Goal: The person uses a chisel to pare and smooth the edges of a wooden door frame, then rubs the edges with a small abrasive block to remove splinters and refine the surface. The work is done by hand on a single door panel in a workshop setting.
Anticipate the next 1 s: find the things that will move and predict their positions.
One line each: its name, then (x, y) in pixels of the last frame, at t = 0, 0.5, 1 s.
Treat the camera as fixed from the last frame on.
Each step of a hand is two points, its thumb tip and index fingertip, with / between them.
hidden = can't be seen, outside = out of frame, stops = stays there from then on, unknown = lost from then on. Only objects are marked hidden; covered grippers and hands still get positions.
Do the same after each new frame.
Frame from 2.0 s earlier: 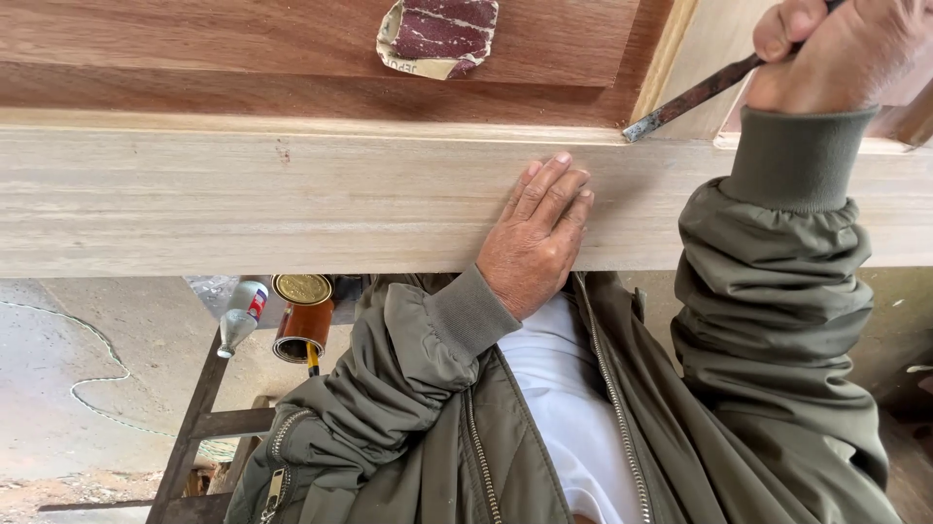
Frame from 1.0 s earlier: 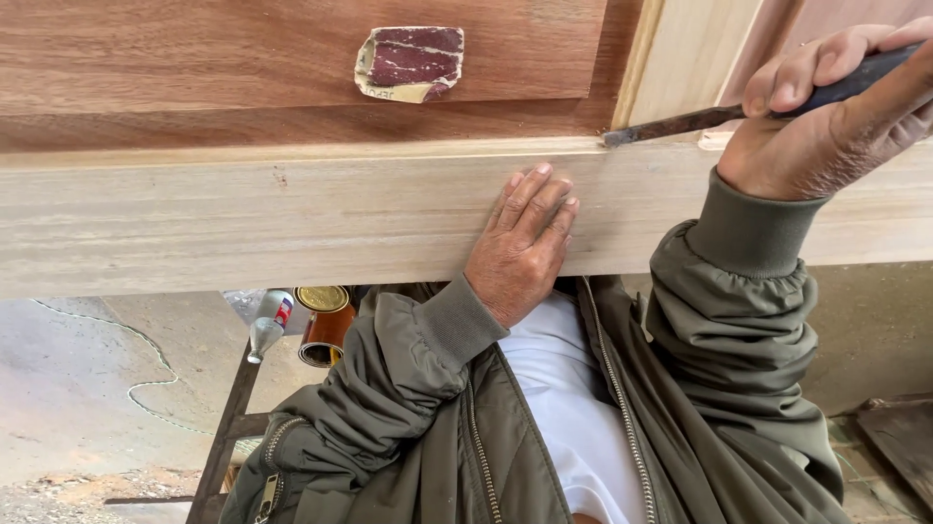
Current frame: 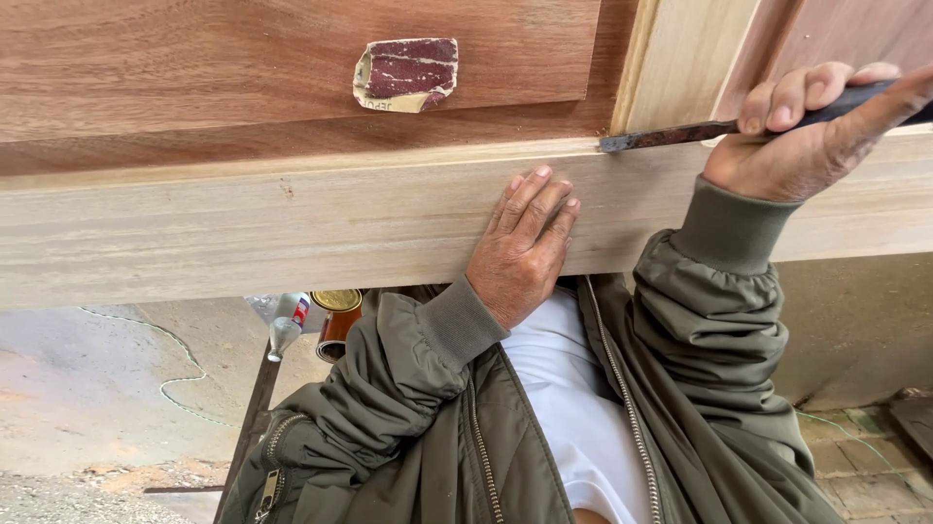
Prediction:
chisel with dark blue handle: (758, 124) (799, 119) hidden
left hand: (565, 228)/(578, 206) (592, 213)/(578, 154) (589, 159)/(590, 135)
right hand: (929, 89)/(860, 82) outside/(929, 90) unknown

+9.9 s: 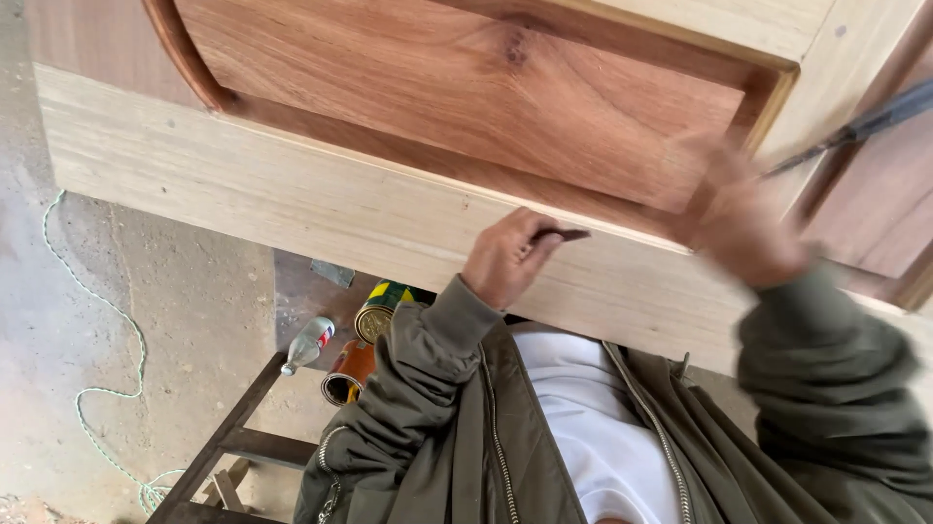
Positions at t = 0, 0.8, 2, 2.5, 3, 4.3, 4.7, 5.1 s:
folded maroon sandpaper piece: (561, 234) (565, 205) (419, 161) (244, 110) (248, 110) (657, 242) (655, 234) (576, 206)
left hand: (556, 236)/(555, 228) (335, 185)/(304, 176) (316, 188)/(292, 187) (302, 193)/(292, 193) (310, 193)/(297, 192) (316, 187)/(308, 192) stops
right hand: (742, 182)/(726, 151) (569, 214)/(585, 218) (421, 167)/(427, 165) (244, 108)/(263, 111) (242, 113)/(248, 116) (659, 242)/(659, 237) (655, 234)/(656, 231) (590, 204)/(592, 204)

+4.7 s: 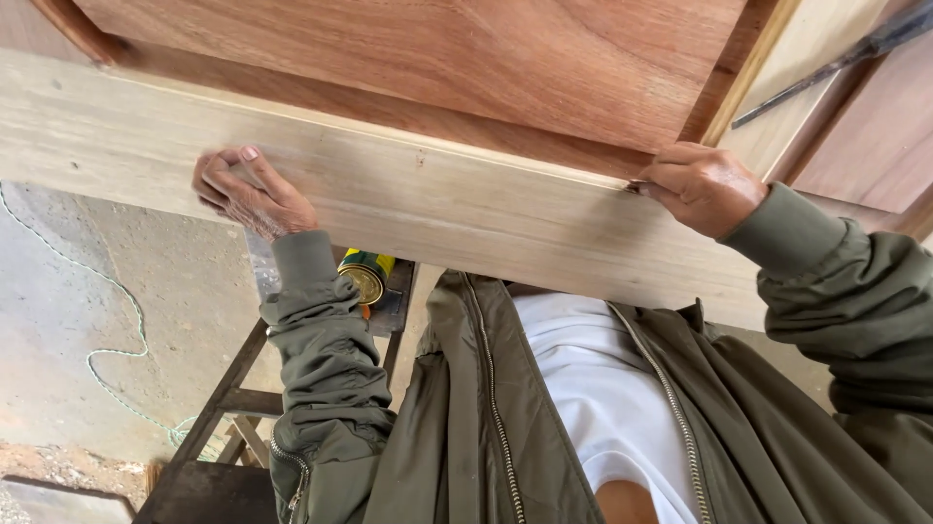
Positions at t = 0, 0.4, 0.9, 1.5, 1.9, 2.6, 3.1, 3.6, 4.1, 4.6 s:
folded maroon sandpaper piece: (639, 185) (550, 157) (378, 123) (191, 87) (246, 95) (138, 57) (146, 55) (131, 44) (259, 113) (287, 114)
left hand: (242, 148)/(233, 153) (241, 151)/(236, 154) (238, 153)/(233, 153) (179, 143)/(165, 144) (172, 148)/(150, 156) (178, 147)/(156, 158) (146, 158)/(133, 163) (175, 152)/(158, 160) (170, 152)/(151, 164) (167, 151)/(146, 164)
right hand: (638, 185)/(640, 182) (565, 154)/(567, 153) (398, 108)/(397, 125) (199, 80)/(208, 89) (260, 101)/(254, 95) (150, 61)/(138, 53) (159, 53)/(169, 58) (135, 51)/(140, 48) (270, 112)/(259, 108) (311, 132)/(283, 109)

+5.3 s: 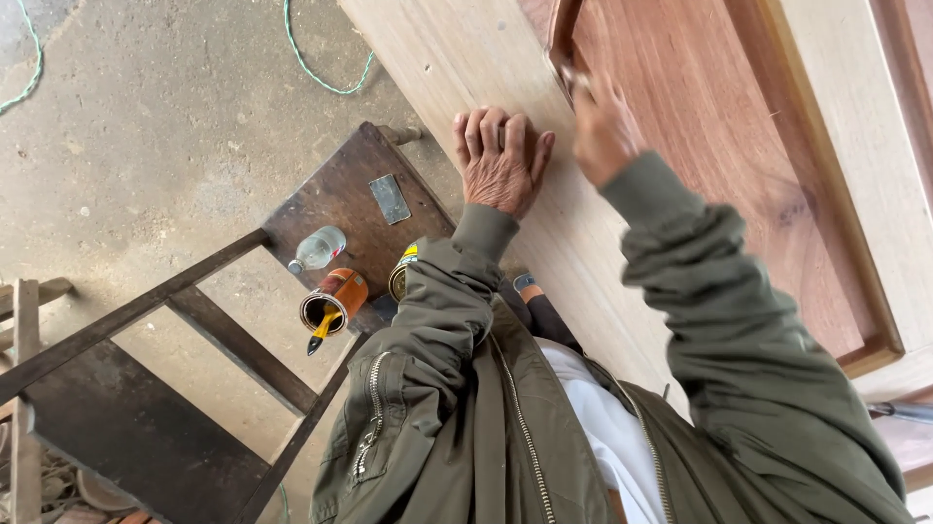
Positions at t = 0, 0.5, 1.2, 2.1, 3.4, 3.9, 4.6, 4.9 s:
folded maroon sandpaper piece: (571, 79) (599, 139) (607, 137) (584, 94) (635, 193) (666, 243) (685, 276) (657, 228)
left hand: (554, 141)/(522, 129) (549, 140)/(522, 129) (553, 134)/(527, 121) (555, 139)/(524, 125) (555, 136)/(527, 126) (557, 135)/(530, 127) (560, 133)/(535, 121) (561, 132)/(543, 126)
right hand: (583, 111)/(572, 88) (621, 164)/(607, 135) (621, 162)/(614, 123) (590, 125)/(592, 101) (648, 211)/(644, 183) (681, 263)/(677, 240) (702, 292)/(697, 270) (683, 241)/(670, 212)

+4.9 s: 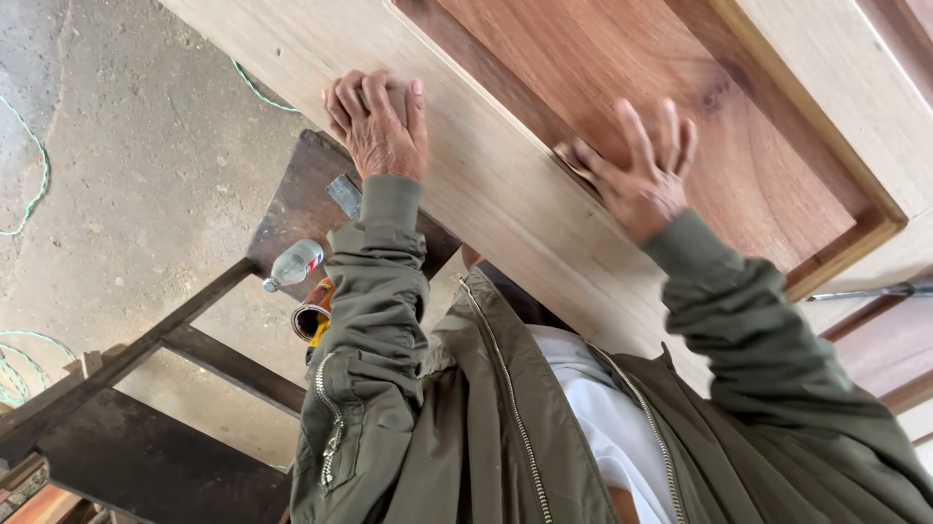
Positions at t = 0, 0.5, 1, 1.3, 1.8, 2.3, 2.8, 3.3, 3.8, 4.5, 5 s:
folded maroon sandpaper piece: (571, 160) (616, 203) (609, 198) (495, 94) (688, 240) (677, 232) (550, 116) (556, 125) (450, 25) (730, 285) (844, 394)
left hand: (414, 85)/(395, 85) (474, 142)/(424, 108) (475, 140)/(422, 105) (473, 144)/(419, 103) (477, 140)/(425, 104) (475, 138)/(420, 101) (475, 143)/(422, 106) (475, 147)/(423, 112) (476, 147)/(419, 103) (617, 188)/(602, 154) (842, 285)/(831, 274)
right hand: (607, 167)/(574, 139) (640, 208)/(623, 189) (632, 204)/(612, 185) (515, 105)/(502, 86) (700, 256)/(691, 230) (673, 238)/(705, 264) (552, 129)/(570, 140) (558, 137)/(579, 150) (456, 39)/(471, 44) (727, 291)/(726, 281) (843, 402)/(858, 425)

